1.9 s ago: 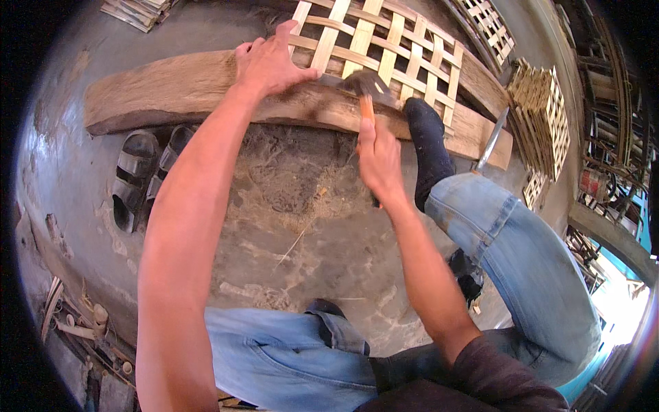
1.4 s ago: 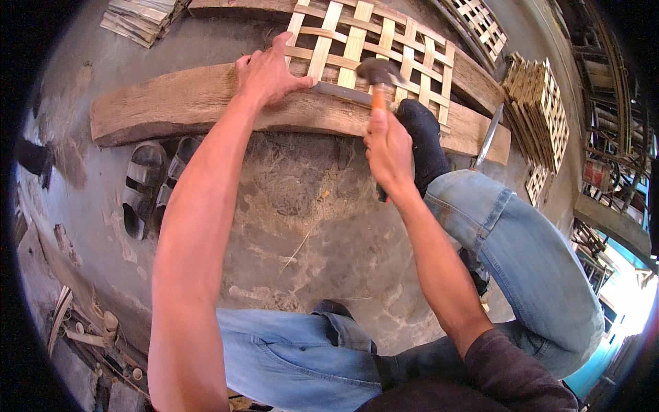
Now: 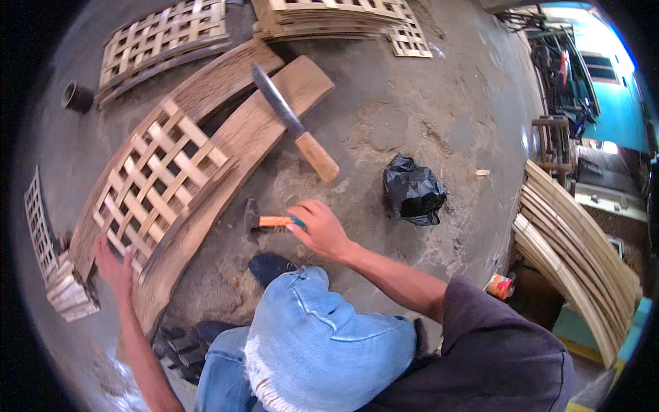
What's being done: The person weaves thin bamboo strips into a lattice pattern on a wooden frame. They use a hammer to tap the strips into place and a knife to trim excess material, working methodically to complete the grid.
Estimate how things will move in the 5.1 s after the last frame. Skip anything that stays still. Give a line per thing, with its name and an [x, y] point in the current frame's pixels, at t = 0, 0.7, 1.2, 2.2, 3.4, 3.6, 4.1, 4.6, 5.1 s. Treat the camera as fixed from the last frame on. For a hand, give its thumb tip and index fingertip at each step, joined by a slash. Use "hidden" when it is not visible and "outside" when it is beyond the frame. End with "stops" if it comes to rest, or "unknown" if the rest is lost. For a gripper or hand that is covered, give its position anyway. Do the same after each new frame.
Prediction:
long dark bamboo edge strip: [183, 219] [183, 219] [183, 219] [183, 219] [204, 207] [203, 207] [201, 204] [199, 205] [187, 215]
left hand: [128, 246]/[104, 232] [103, 212]/[91, 197] [96, 235]/[84, 225] [143, 207]/[133, 190] [201, 219]/[194, 205] [201, 217]/[193, 204] [200, 215]/[192, 203] [200, 213]/[192, 201] [190, 223]/[179, 210]
right hand: [299, 225]/[302, 215] [420, 200]/[424, 191] [418, 189]/[423, 177] [418, 191]/[418, 180] [258, 168]/[246, 151] [258, 165]/[246, 149] [256, 161]/[246, 147] [260, 154]/[253, 141] [209, 193]/[203, 191]

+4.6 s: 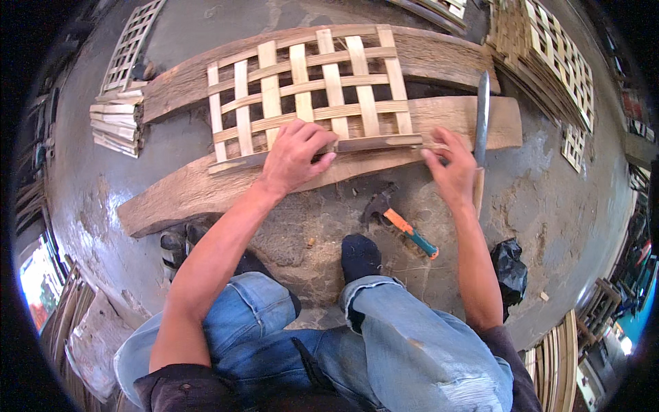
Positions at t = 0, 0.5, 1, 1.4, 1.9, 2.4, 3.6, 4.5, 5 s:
long dark bamboo edge strip: [332, 146] [318, 148] [324, 148] [318, 147] [318, 147] [319, 143] [314, 146] [321, 144] [320, 143]
left hand: [330, 155]/[333, 138] [314, 157]/[314, 136] [330, 162]/[333, 144] [316, 135]/[313, 121] [288, 112]/[284, 100] [311, 155]/[315, 139] [385, 148]/[400, 122] [399, 149]/[401, 125] [398, 147]/[400, 123]
right hand: [430, 149]/[435, 132] [366, 146]/[360, 140] [371, 145]/[373, 142] outside outside [419, 154]/[423, 126] [416, 148]/[415, 118] stops

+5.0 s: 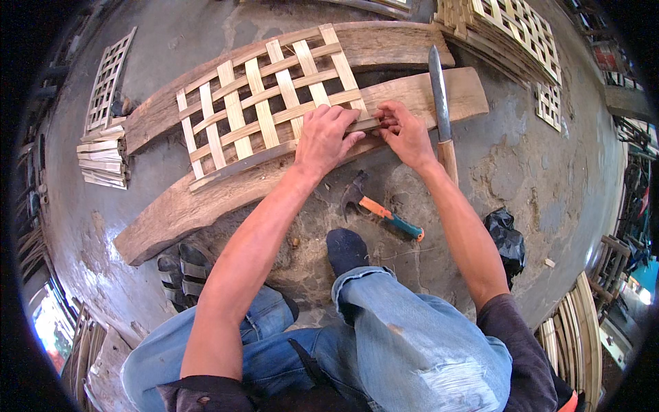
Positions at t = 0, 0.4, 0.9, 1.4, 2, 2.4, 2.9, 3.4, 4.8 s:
left hand: [360, 137]/[358, 113] [317, 150]/[310, 117] [294, 160]/[294, 137] [292, 160]/[293, 136] [269, 141]/[269, 126] [345, 145]/[346, 125] [289, 152]/[286, 138] stops
right hand: [380, 132]/[378, 107] [378, 134]/[377, 110] [384, 132]/[381, 108] [384, 132]/[382, 110] [387, 133]/[384, 115] [382, 135]/[374, 114] [381, 134]/[379, 123] [371, 160]/[376, 155] [331, 255]/[334, 251]

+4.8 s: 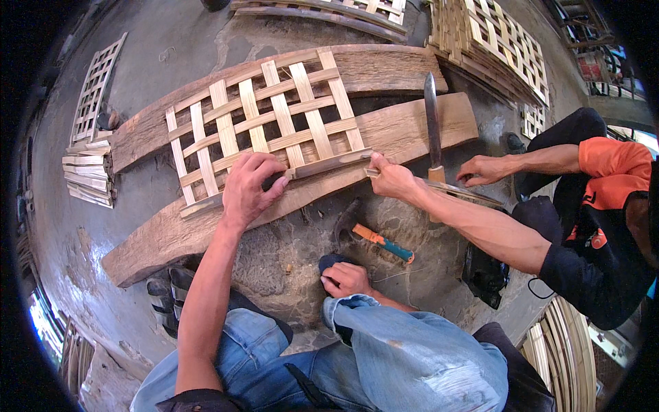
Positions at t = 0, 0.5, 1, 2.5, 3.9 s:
left hand: [285, 180]/[280, 169] [282, 181]/[278, 171] [285, 178]/[281, 168] [164, 152]/[162, 146] [203, 147]/[199, 142]
right hand: [323, 278]/[326, 275] [361, 288]/[357, 280] [412, 411]/outside [366, 179]/[365, 170] [307, 174]/[306, 167]

